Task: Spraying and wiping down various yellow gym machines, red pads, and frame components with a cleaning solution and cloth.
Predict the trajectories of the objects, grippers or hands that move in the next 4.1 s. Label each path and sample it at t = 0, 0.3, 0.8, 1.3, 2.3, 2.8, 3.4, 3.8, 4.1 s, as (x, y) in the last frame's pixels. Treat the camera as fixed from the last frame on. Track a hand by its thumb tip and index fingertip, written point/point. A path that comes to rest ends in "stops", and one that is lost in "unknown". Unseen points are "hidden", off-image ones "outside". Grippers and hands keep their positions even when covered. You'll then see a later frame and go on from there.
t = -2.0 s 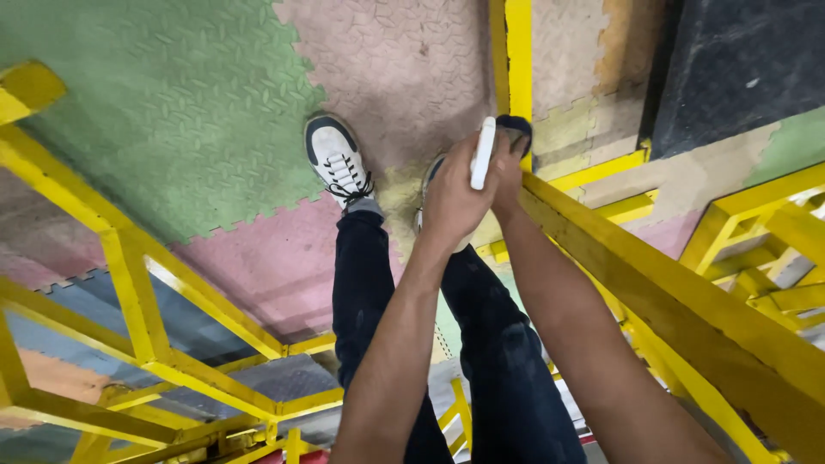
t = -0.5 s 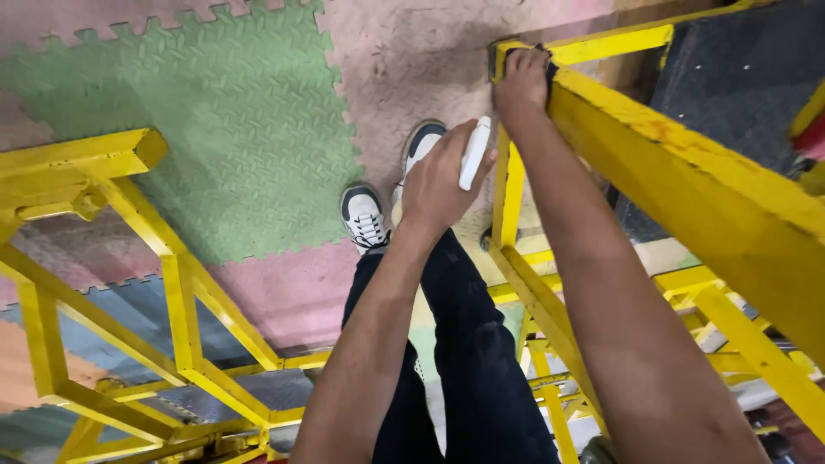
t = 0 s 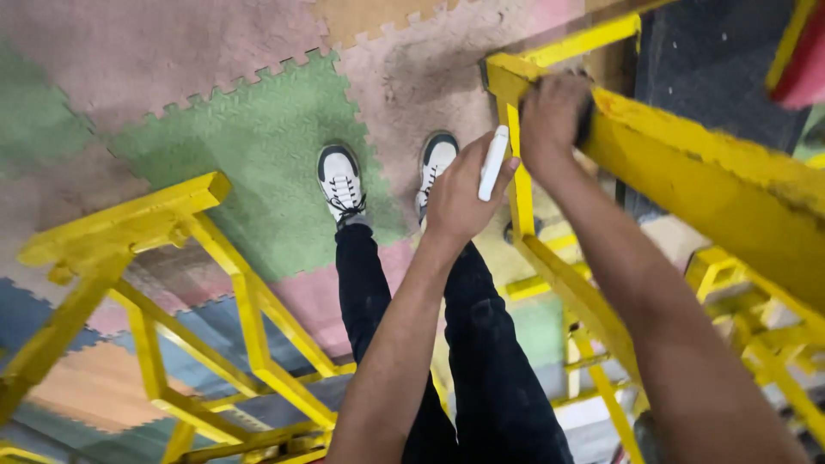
white spray bottle: (490, 171) (498, 218) (542, 302) outside outside outside outside outside outside
dark cleaning cloth: (579, 110) (603, 106) (636, 137) outside hidden outside outside (645, 371) outside
left hand: (516, 162)/(496, 128) (524, 217)/(514, 171) (587, 306)/(582, 242) outside/(726, 462) outside outside outside outside outside
right hand: (533, 104)/(556, 85) (561, 117)/(569, 99) (601, 158)/(610, 109) (759, 285)/(822, 229) unknown

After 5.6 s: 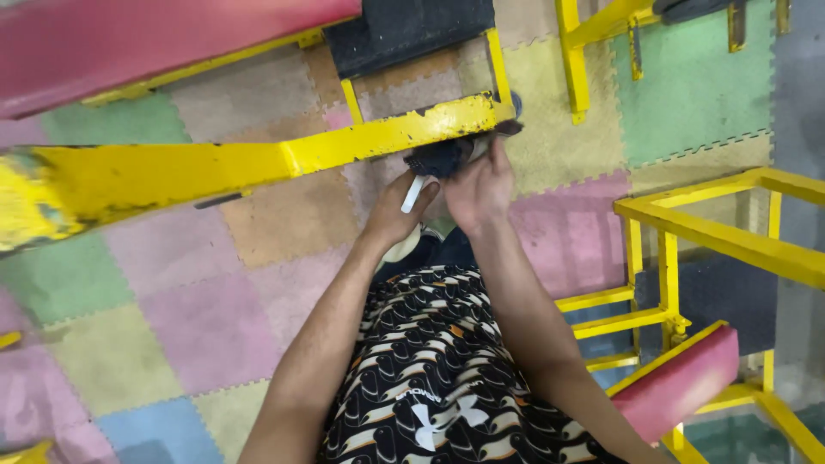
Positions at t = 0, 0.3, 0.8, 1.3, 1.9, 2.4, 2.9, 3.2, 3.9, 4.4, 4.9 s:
white spray bottle: (410, 204) (403, 194) (415, 198) (361, 233) (215, 307) (183, 291) (154, 239) (162, 203) (145, 164) (79, 146) (108, 173)
dark cleaning cloth: (445, 155) (470, 138) (470, 155) (411, 173) (323, 165) (210, 195) (228, 168) (230, 171) (139, 177) (154, 138) (286, 197)
left hand: (435, 185)/(427, 173) (425, 182)/(415, 162) (435, 186)/(421, 161) (374, 219)/(359, 199) (221, 295)/(206, 270) (191, 281)/(183, 255) (164, 228)/(154, 201) (175, 197)/(165, 166) (156, 172)/(174, 145) (96, 158)/(121, 140) (119, 190)/(148, 166)
right hand: (498, 134)/(471, 108) (503, 111)/(467, 95) (493, 130)/(456, 119) (437, 137)/(411, 131) (315, 160)/(318, 144) (245, 224)/(215, 193) (253, 192)/(230, 152) (240, 200)/(236, 173) (155, 224)/(125, 176) (151, 169)/(139, 131) (276, 200)/(304, 195)

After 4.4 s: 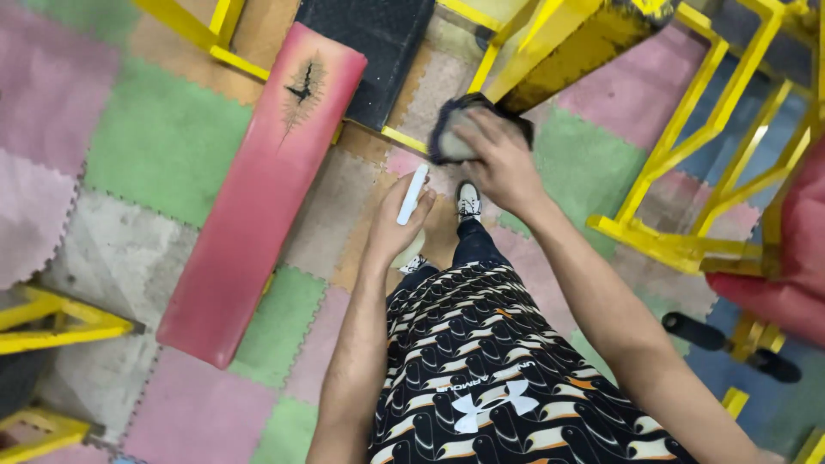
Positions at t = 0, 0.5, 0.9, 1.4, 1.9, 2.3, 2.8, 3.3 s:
white spray bottle: (410, 205) (437, 207) (471, 204) (496, 212) (493, 220) (455, 232) (441, 221) (428, 227)
dark cleaning cloth: (467, 129) (542, 115) (507, 139) (516, 136) (532, 110) (538, 161) (495, 187) (468, 133)
left hand: (432, 194)/(426, 178) (458, 205)/(453, 179) (493, 200)/(481, 175) (513, 198)/(498, 186) (511, 208)/(490, 187) (470, 220)/(460, 211) (450, 207)/(448, 206) (433, 213)/(423, 204)
right hand: (473, 161)/(459, 128) (541, 121)/(551, 101) (515, 100)/(501, 102) (523, 163)/(514, 150) (527, 150)/(506, 126) (531, 186)/(512, 170) (495, 218)/(472, 202) (458, 148)/(454, 131)

